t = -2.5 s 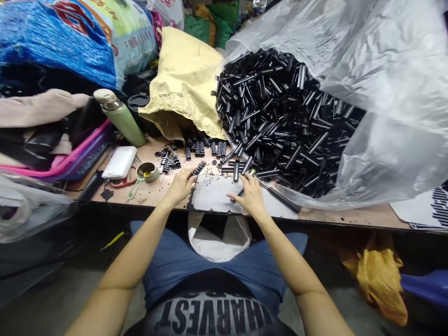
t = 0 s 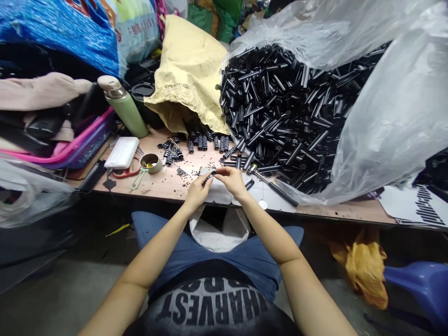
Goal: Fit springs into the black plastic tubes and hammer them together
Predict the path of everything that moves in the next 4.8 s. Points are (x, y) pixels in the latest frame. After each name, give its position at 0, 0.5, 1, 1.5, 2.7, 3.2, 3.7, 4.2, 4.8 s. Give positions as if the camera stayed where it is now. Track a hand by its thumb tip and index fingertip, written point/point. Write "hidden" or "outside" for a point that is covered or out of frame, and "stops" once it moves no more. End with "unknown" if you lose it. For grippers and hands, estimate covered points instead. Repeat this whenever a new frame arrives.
small hammer with black handle: (274, 187) (274, 187) (274, 187) (274, 187) (274, 187) (253, 198) (230, 199) (265, 189) (276, 197)
black plastic tube: (249, 185) (245, 185) (242, 186) (237, 190) (233, 187) (234, 186) (229, 193) hidden hidden
black ribbed spring insert: (209, 177) (219, 182) hidden hidden (229, 188) hidden hidden hidden hidden
left hand: (212, 179)/(213, 172) (222, 184)/(224, 178) unknown
right hand: (214, 175)/(215, 171) (227, 181)/(223, 178) (238, 199)/(235, 197) (231, 205)/(240, 170) (253, 189)/(259, 179) (260, 201)/(259, 207) (235, 203)/(237, 208) (268, 191)/(273, 193) (234, 205)/(244, 176)

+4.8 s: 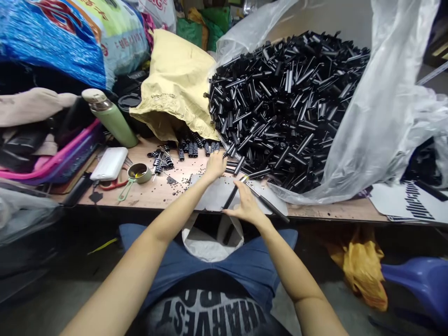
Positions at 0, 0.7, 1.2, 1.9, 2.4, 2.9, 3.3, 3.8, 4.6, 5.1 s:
small hammer with black handle: (266, 202) (266, 202) (266, 202) (266, 202) (255, 192) (237, 197) (218, 207) (250, 194) (252, 201) (254, 209)
black plastic tube: (230, 198) (228, 196) (209, 191) (223, 193) (222, 192) (215, 194) hidden hidden hidden hidden
black ribbed spring insert: hidden (208, 183) (204, 194) (220, 194) (219, 193) hidden hidden hidden hidden hidden
black plastic tube: hidden hidden (222, 172) (222, 172) (222, 172) (222, 172) (222, 172) (222, 172) (220, 170) (210, 190)
left hand: (226, 162)/(226, 158) (216, 166)/(220, 163) (210, 172)/(213, 179) (217, 198)/(223, 190) (213, 196)/(221, 190) (232, 209)/(226, 189) (225, 202)/(226, 189) (207, 179)/(204, 172) (196, 182)/(195, 168) (206, 185)/(208, 188)
right hand: (224, 212)/(232, 182) (222, 212)/(232, 177) (205, 208)/(210, 171) (232, 203)/(237, 188) (251, 199)/(252, 207) (237, 207)/(238, 212) (222, 214)/(227, 218) (251, 197)/(255, 200) (227, 171)/(224, 173) (213, 187)/(209, 187)

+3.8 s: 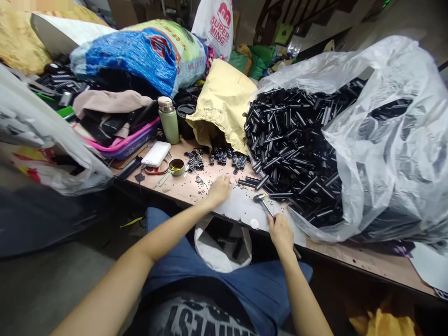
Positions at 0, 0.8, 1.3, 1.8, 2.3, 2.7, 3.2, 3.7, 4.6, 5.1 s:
small hammer with black handle: (270, 213) (275, 218) (281, 224) stops
black plastic tube: (247, 184) (245, 182) (238, 198) (253, 214) (253, 216) (253, 216) (248, 211) (230, 199) (244, 203) (248, 208)
black ribbed spring insert: hidden (226, 179) (225, 184) (233, 186) (229, 187) (237, 187) (230, 187) (225, 201) (242, 203) hidden
left hand: (232, 188)/(230, 181) (221, 188)/(222, 175) (233, 193)/(233, 196) (237, 197)/(241, 189) (223, 189)/(226, 185) (241, 188)/(242, 182) (236, 184)/(238, 184) (231, 178)/(232, 188) (244, 204)/(247, 197) (242, 208)/(245, 205)
right hand: (270, 216)/(273, 221) (250, 185)/(247, 186) (239, 196)/(234, 195) (245, 217)/(254, 208) (246, 221)/(262, 206) (245, 220)/(263, 206) (238, 223)/(259, 196) (221, 219)/(234, 181) (236, 211)/(246, 193) unknown

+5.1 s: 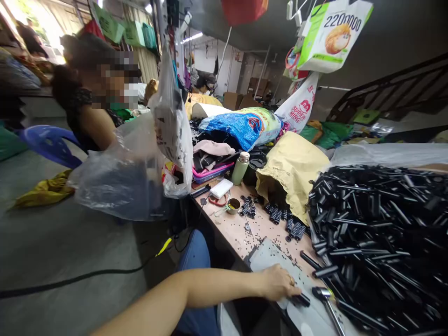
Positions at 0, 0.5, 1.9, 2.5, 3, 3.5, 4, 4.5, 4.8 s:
small hammer with black handle: (333, 315) (329, 329) (343, 333) stops
black plastic tube: (301, 299) (295, 291) hidden hidden hidden hidden hidden hidden hidden
black plastic tube: hidden hidden hidden hidden hidden hidden (297, 239) (292, 258) (276, 232)
black ribbed spring insert: hidden hidden hidden (277, 216) (270, 241) (263, 240) (272, 235) (280, 253) (267, 230)
left hand: (289, 293)/(294, 291) (282, 288)/(296, 292) outside (262, 284)/(267, 273) (275, 230)/(274, 224) (266, 223)/(266, 229) (283, 238)/(278, 237) (278, 256)/(279, 253) (275, 240)/(271, 238)

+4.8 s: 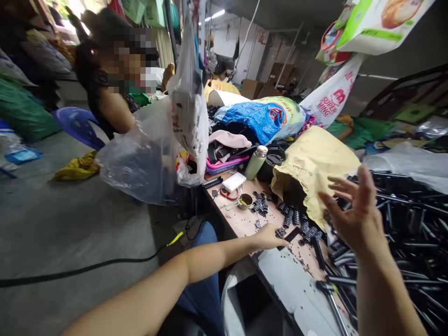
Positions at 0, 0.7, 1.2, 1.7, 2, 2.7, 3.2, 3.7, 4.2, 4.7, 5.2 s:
small hammer with black handle: (335, 309) (335, 309) (335, 309) (335, 309) (335, 309) (346, 331) (334, 329) outside outside outside outside
black plastic tube: (291, 235) (306, 269) (308, 282) (298, 283) (298, 292) (291, 281) (301, 317) hidden hidden hidden hidden
black ribbed spring insert: (281, 232) (291, 256) (300, 278) (291, 282) hidden hidden hidden hidden hidden hidden hidden
black plastic tube: hidden hidden (321, 259) (321, 259) (321, 259) (321, 259) (321, 259) (322, 255) (307, 274) (323, 311) (309, 292)
black ribbed spring insert: hidden hidden hidden hidden hidden hidden hidden hidden (301, 254) (295, 272) (296, 287)
left hand: (289, 244)/(284, 240) (302, 241)/(303, 249) (315, 263)/(311, 270) (311, 268)/(308, 279) (297, 293)/(305, 285) (295, 312)/(303, 291) (300, 302)/(304, 295) (291, 219)/(291, 215) (314, 268)/(305, 259) (313, 263)/(313, 265) (320, 277)/(313, 276)
right hand: (313, 198)/(342, 172) (291, 271)/(318, 247) (288, 298)/(324, 266) (280, 293)/(311, 267) (285, 296)/(311, 284) outside outside (321, 263)/(319, 262) (288, 276)/(313, 251) (296, 318)/(328, 292) (287, 302)/(321, 273)

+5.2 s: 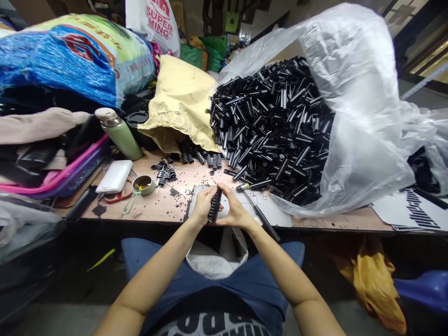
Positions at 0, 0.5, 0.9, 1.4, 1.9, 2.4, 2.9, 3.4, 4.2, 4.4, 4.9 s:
small hammer with black handle: (260, 215) (260, 215) (260, 215) (244, 205) (244, 206) (244, 201) hidden hidden (249, 199) (247, 197) hidden
black plastic tube: (217, 203) (216, 205) (226, 198) (226, 201) (226, 199) (223, 198) (229, 201) (216, 202) (233, 217) hidden hidden
left hand: (220, 185)/(221, 187) (219, 188)/(224, 190) (221, 206)/(228, 198) (220, 204)/(227, 198) (222, 202)/(226, 196) (217, 201)/(224, 195) (225, 203)/(225, 199) (242, 216)/(231, 197) (229, 208)/(229, 202) (195, 185)/(193, 178) (176, 163)/(173, 162)
right hand: (212, 221)/(219, 183) (214, 218)/(218, 187) (239, 208)/(246, 196) (252, 213)/(253, 221) (251, 216)/(254, 222) (253, 212)/(253, 216) unknown

